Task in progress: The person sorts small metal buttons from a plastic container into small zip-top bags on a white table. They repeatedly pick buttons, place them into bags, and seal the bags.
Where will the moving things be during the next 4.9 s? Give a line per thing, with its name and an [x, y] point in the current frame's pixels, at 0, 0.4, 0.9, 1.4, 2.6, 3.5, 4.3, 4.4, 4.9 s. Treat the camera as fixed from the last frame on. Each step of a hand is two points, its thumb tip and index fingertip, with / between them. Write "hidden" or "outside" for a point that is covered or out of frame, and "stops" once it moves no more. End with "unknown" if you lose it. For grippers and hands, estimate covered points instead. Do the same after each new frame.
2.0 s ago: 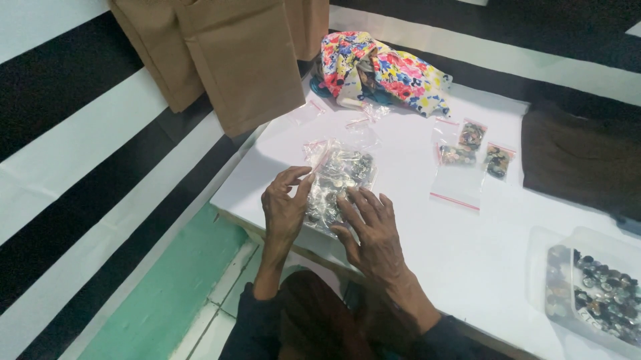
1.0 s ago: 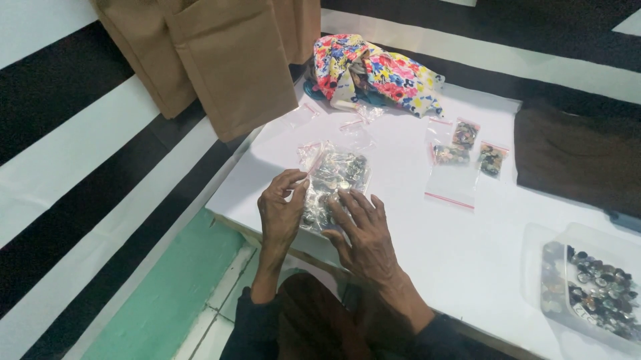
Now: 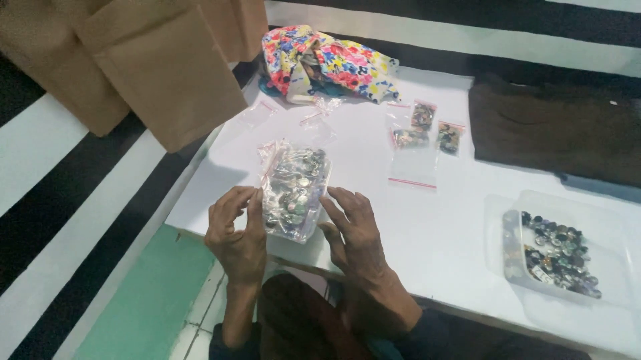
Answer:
left hand: [259, 193]/[256, 191] [401, 261]/[396, 249] [524, 239]/[555, 228] [509, 220]/[534, 215] [515, 232]/[530, 229] [514, 232]/[533, 220] [514, 238]/[528, 242] [515, 240]/[528, 244] [514, 240]/[535, 234]
right hand: [320, 225]/[319, 200] [438, 223]/[441, 206] [562, 235]/[553, 224] [547, 230]/[534, 215] [559, 225]/[556, 212] [546, 239]/[544, 234] [574, 234]/[563, 224] [573, 234]/[560, 226] [574, 235]/[555, 225]

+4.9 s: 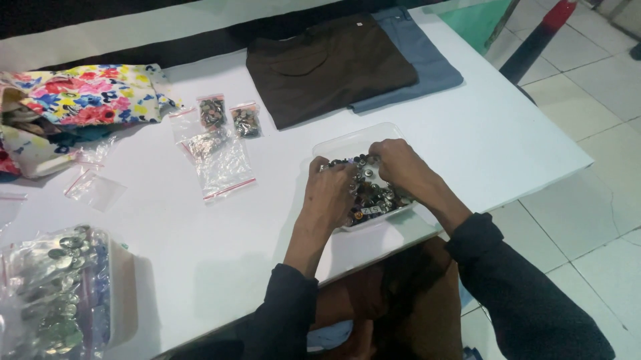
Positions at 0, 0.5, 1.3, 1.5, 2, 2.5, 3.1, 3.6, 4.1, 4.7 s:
left hand: [341, 191]/[354, 175] [346, 189]/[358, 167] [349, 191]/[362, 166] [356, 191]/[366, 167] [345, 186]/[358, 156] [350, 184]/[359, 164] [371, 179]/[368, 174] [359, 181]/[365, 176] [362, 175]/[363, 167] [362, 174]/[362, 163]
right hand: [383, 157]/[370, 155] [368, 162]/[366, 156] [387, 174]/[375, 163] [379, 200]/[368, 190] [382, 162]/[371, 151] [378, 174]/[368, 175] [378, 171]/[369, 165] [382, 185]/[374, 183] [374, 170]/[363, 168] [377, 166]/[366, 156]

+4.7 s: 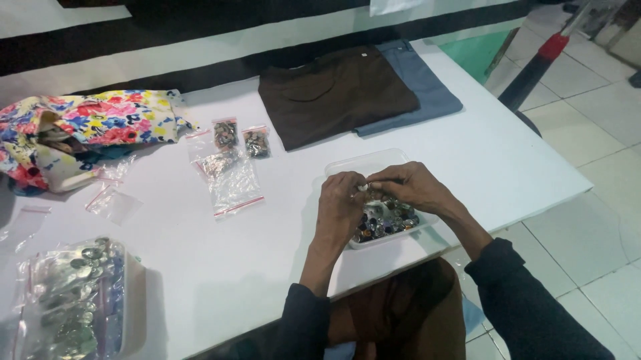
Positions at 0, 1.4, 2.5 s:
pair of small dark metal buttons: [364, 187] [266, 246] [274, 243]
left hand: [363, 194]/[364, 183] [274, 250]/[266, 237] [259, 245]/[251, 227]
right hand: [377, 186]/[367, 177] [279, 244]/[275, 237] [289, 253]/[289, 240]

